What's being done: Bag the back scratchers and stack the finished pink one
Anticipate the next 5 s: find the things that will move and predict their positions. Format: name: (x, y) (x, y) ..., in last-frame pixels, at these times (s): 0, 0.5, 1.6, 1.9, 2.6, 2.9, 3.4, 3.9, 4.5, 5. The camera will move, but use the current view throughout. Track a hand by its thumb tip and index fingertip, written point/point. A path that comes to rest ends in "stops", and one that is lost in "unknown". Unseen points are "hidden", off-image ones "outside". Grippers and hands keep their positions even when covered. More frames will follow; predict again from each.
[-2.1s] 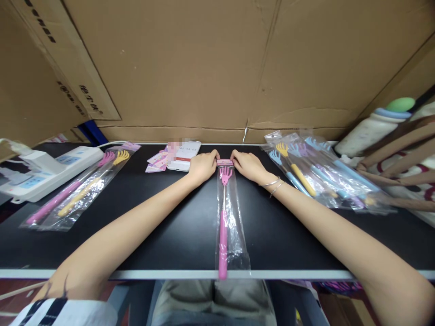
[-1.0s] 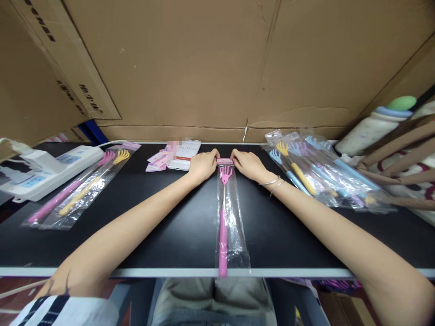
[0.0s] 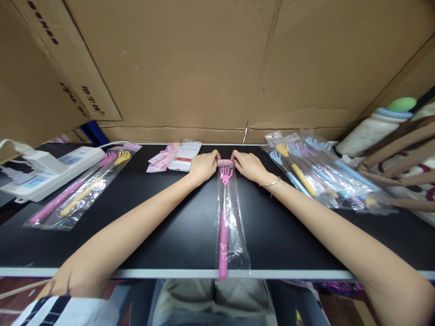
pink back scratcher in clear bag: (224, 217) (224, 217) (222, 220) (223, 221) (227, 220) (227, 219) (230, 218) (233, 217) (229, 219) (226, 217)

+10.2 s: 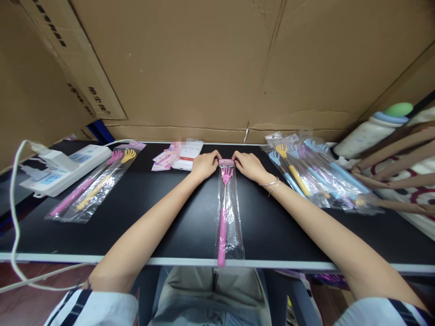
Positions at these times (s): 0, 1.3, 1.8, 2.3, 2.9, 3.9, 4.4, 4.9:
pink back scratcher in clear bag: (224, 211) (224, 211) (224, 212) (223, 214) (225, 215) (117, 185) (112, 176) (112, 176)
left hand: (216, 160)/(220, 160) (216, 160)/(220, 160) (218, 157)/(221, 158) (222, 182)/(229, 182) (222, 199)/(229, 204) (117, 169)/(136, 168) (90, 171)/(116, 168) (92, 163)/(115, 161)

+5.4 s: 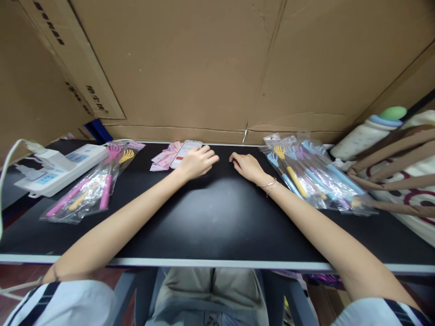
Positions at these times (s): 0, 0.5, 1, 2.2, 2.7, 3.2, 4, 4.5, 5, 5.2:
yellow back scratcher in clear bag: (291, 171) (291, 171) (291, 171) hidden (285, 175) (286, 173) (248, 180) (246, 183) (242, 186) (243, 187)
blue back scratcher in clear bag: (283, 175) (283, 175) (283, 175) hidden (281, 182) (279, 183) hidden hidden (278, 183) (278, 183)
left hand: (211, 161)/(213, 160) (223, 166)/(227, 166) (223, 166)/(228, 167) (223, 165)/(229, 166) (223, 165)/(229, 166) (218, 164)/(229, 166) (221, 162)/(226, 162) (239, 183)/(243, 176) (242, 185)/(247, 178) (242, 185)/(246, 182)

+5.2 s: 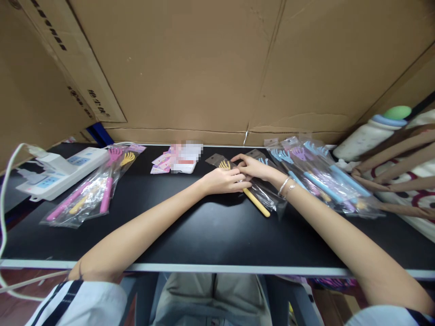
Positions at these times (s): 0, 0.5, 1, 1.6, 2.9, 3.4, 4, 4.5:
yellow back scratcher in clear bag: (245, 189) (243, 186) (245, 186) (243, 185) (238, 176) (240, 170) (238, 168) (238, 172)
left hand: (243, 187)/(248, 185) (243, 185)/(242, 186) (241, 180)/(239, 184) (242, 181)/(242, 180) (238, 172)/(230, 171) (233, 170)/(233, 167) (232, 170)/(231, 169) (235, 172)/(228, 172)
right hand: (235, 171)/(231, 164) (238, 172)/(236, 168) (239, 177)/(237, 173) (239, 176)/(236, 171) (231, 167)/(229, 166) (235, 161)/(231, 158) stops

